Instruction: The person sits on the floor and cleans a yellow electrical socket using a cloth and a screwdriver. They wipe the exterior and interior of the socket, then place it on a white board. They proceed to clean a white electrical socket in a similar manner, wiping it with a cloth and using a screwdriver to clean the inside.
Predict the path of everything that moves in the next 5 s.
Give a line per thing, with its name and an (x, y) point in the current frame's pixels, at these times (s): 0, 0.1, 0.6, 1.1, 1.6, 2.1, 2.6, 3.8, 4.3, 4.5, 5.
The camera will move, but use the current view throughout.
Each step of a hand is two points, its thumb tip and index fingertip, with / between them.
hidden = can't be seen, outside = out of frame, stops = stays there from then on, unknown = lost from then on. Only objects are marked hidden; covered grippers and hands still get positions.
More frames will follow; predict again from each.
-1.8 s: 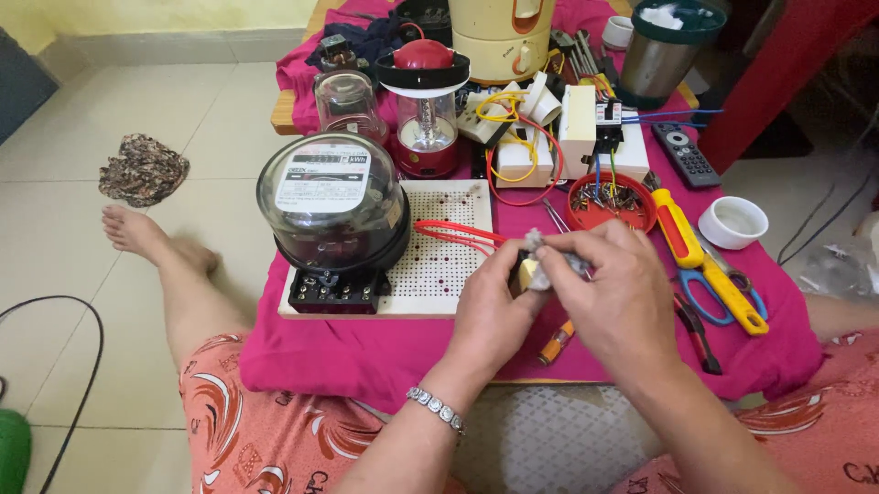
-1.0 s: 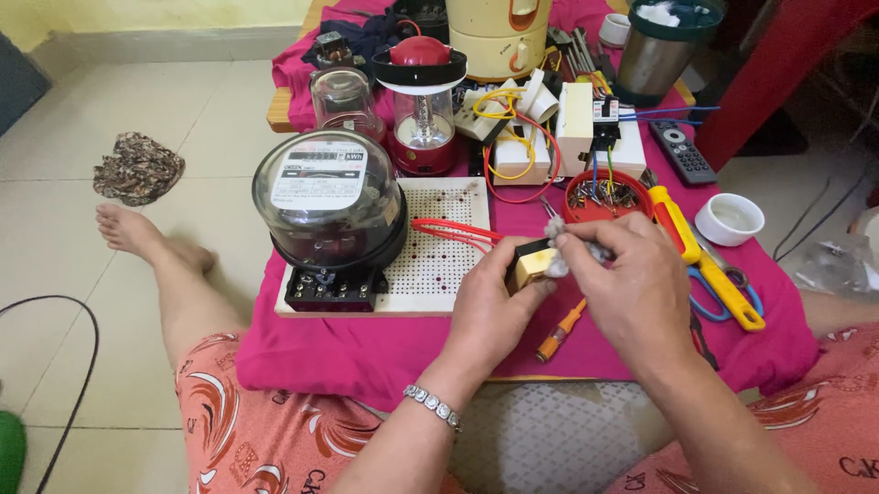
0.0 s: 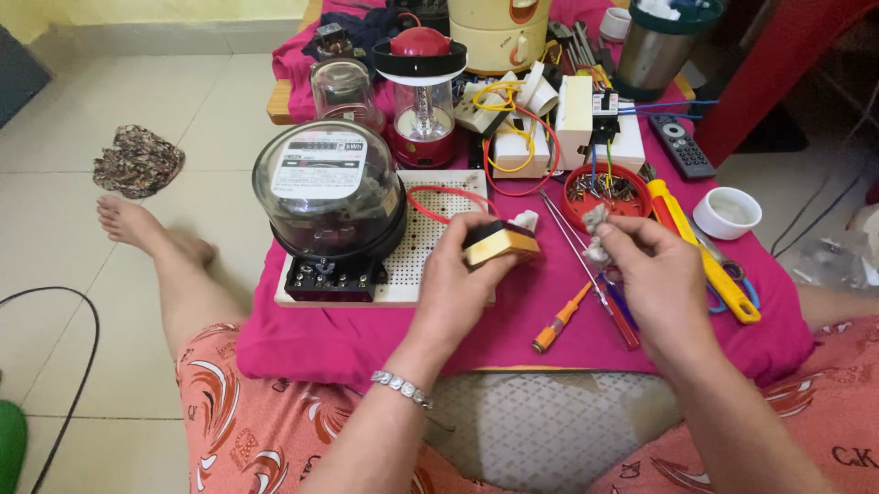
yellow and black socket with red cord: (500, 243) (499, 249) (496, 248) (488, 248) (466, 260) (496, 248) (507, 247) (515, 245) (498, 233) (503, 233) (509, 234)
small grey cleaning cloth: (596, 236) (589, 238) (530, 229) (499, 245) (480, 251) (530, 240) (563, 228) (591, 237) (566, 254) (552, 273) (552, 273)
left hand: (521, 267)/(500, 223) (491, 274)/(471, 236) (494, 275)/(479, 242) (490, 273)/(479, 244) (480, 265)/(480, 243) (490, 271)/(481, 243) (492, 270)/(483, 241) (493, 275)/(482, 245) (483, 250)/(459, 218) (488, 236)/(464, 213) (494, 240)/(475, 205)
right hand: (599, 230)/(599, 220) (592, 231)/(592, 220) (537, 232)/(531, 212) (502, 264)/(491, 240) (478, 256)/(472, 246) (516, 238)/(514, 230) (550, 226)/(552, 222) (578, 241)/(593, 217) (554, 255)/(562, 240) (566, 247)/(572, 239) (588, 283)/(594, 260)

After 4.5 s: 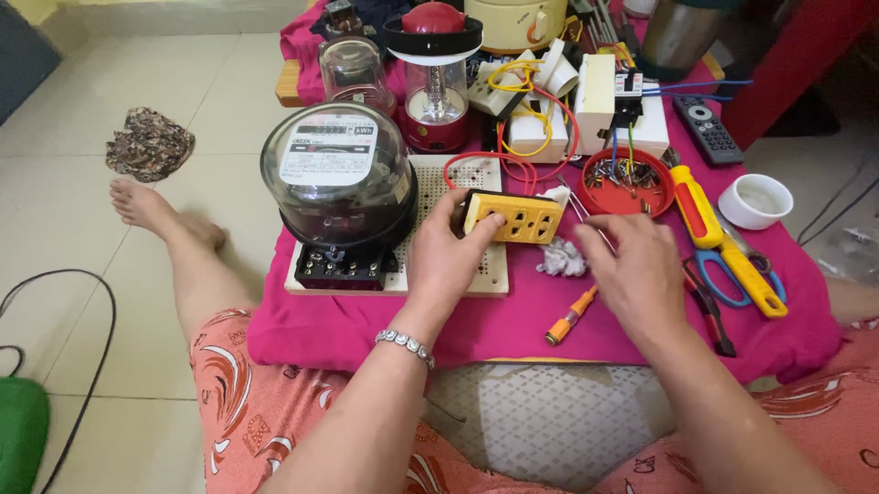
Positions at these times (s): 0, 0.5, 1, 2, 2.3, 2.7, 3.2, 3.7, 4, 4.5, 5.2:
yellow and black socket with red cord: (514, 218) (520, 219) (522, 224) (529, 225) stops
blue-handled screwdriver: (607, 266) (607, 266) (628, 272) (579, 381) (575, 382) (574, 384) (577, 376) (582, 380) (580, 385) (563, 397) (566, 406)
left hand: (498, 222)/(473, 197) (505, 225)/(484, 188) (508, 238)/(500, 192) (505, 245)/(499, 204) (507, 248)/(506, 199) (502, 250)/(502, 209) (508, 252)/(508, 213) stops
right hand: (580, 233)/(586, 224) (602, 270)/(608, 247) (627, 277)/(616, 258) (582, 330)/(556, 296) (582, 331)/(555, 293) (579, 332)/(550, 298) (583, 330)/(554, 301) (588, 341)/(560, 305) stops

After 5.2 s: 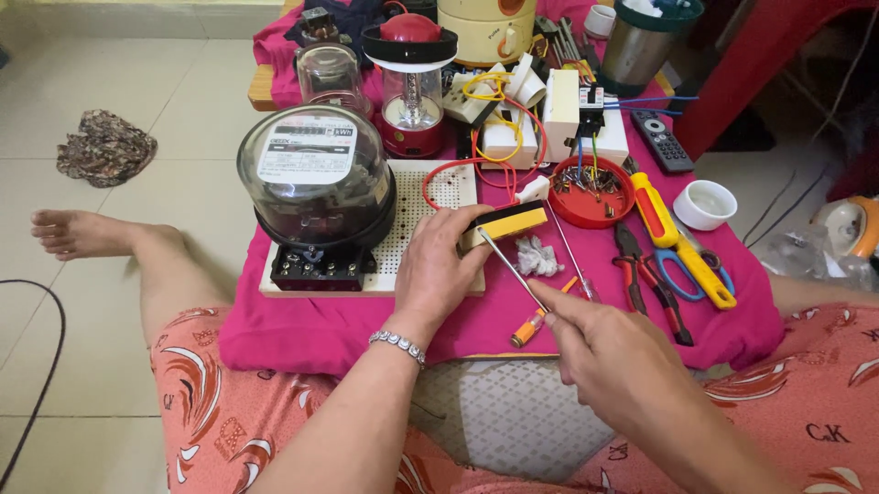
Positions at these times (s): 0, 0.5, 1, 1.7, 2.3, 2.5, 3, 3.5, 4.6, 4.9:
right hand: (555, 324)/(534, 296) (559, 334)/(539, 299) (557, 331)/(539, 298) (562, 336)/(538, 296) (561, 335)/(541, 296) (572, 347)/(546, 307) (548, 341)/(525, 302) (554, 346)/(532, 312) (551, 337)/(535, 310) (550, 333)/(532, 307)

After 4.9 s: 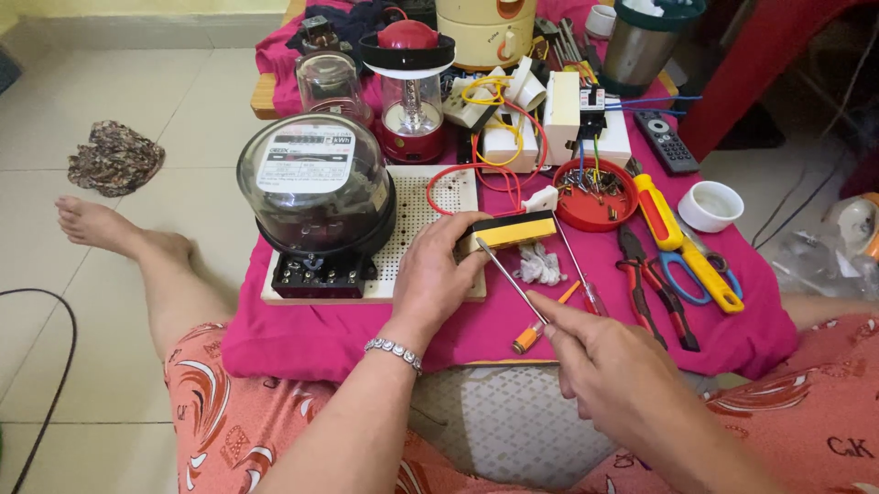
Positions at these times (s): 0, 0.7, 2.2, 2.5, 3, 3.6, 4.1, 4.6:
blue-handled screwdriver: (547, 324) (542, 332) (545, 314) (557, 309) (547, 316) (544, 316) (546, 318) (573, 299)
right hand: (553, 337)/(535, 311) (550, 346)/(524, 311) (547, 328)/(528, 291) (562, 322)/(539, 294) (557, 332)/(537, 294) (556, 335)/(534, 291) (556, 336)/(530, 298) (584, 314)/(567, 279)

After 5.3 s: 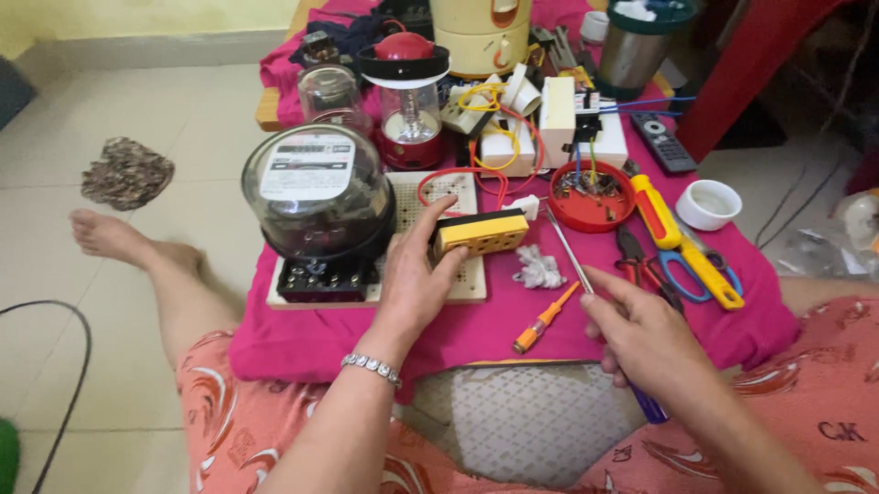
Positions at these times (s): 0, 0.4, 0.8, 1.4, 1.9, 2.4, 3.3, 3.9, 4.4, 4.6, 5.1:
yellow and black socket with red cord: (483, 233) (455, 241) (472, 224) (486, 225) (480, 241) (486, 248) (494, 257) (497, 256) (496, 256) (504, 265) (502, 258)
blue-handled screwdriver: (597, 305) (547, 315) (544, 285) (563, 293) (547, 307) (552, 309) (550, 305) (551, 306) (551, 305) (554, 299) (558, 309)
left hand: (459, 257)/(452, 199) (460, 254)/(428, 228) (487, 234)/(464, 232) (485, 216)/(449, 182) (475, 227)/(460, 178) (482, 232)/(470, 196) (476, 224)/(478, 203) (476, 225)/(479, 204) (479, 225)/(480, 204) (489, 230)/(492, 213) (483, 225)/(485, 207)
right hand: (588, 302)/(581, 273) (540, 314)/(524, 280) (545, 284)/(533, 249) (563, 299)/(542, 252) (553, 315)/(529, 271) (555, 323)/(539, 280) (557, 316)/(533, 278) (557, 319)/(536, 284) (557, 318)/(538, 280) (564, 312)/(538, 273) (565, 322)/(543, 282)

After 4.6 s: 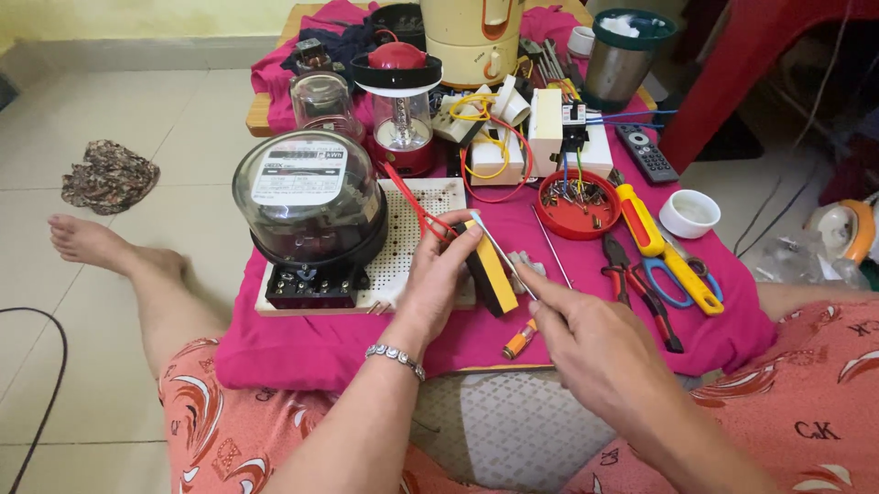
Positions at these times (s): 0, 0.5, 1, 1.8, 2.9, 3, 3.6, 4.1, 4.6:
small grey cleaning cloth: (526, 268) (526, 268) (526, 268) (526, 268) (455, 213) (460, 230) (458, 228) (452, 207) (460, 211)
blue-handled screwdriver: (537, 302) (540, 311) (534, 301) (572, 293) hidden hidden hidden hidden hidden
left hand: (474, 234)/(477, 218) (469, 230)/(471, 212) (473, 236)/(475, 218) (465, 221)/(460, 204) (453, 212)/(460, 201) (449, 213)/(457, 202) (451, 213)/(458, 202) (480, 235)/(462, 204) (490, 246)/(469, 208)
right hand: (546, 313)/(521, 276) (548, 323)/(527, 285) (542, 311)/(522, 279) (581, 293)/(561, 259) (477, 220)/(473, 205) (484, 241)/(477, 226) (481, 236)/(472, 223) (475, 219)/(466, 210) (484, 224)/(473, 215)

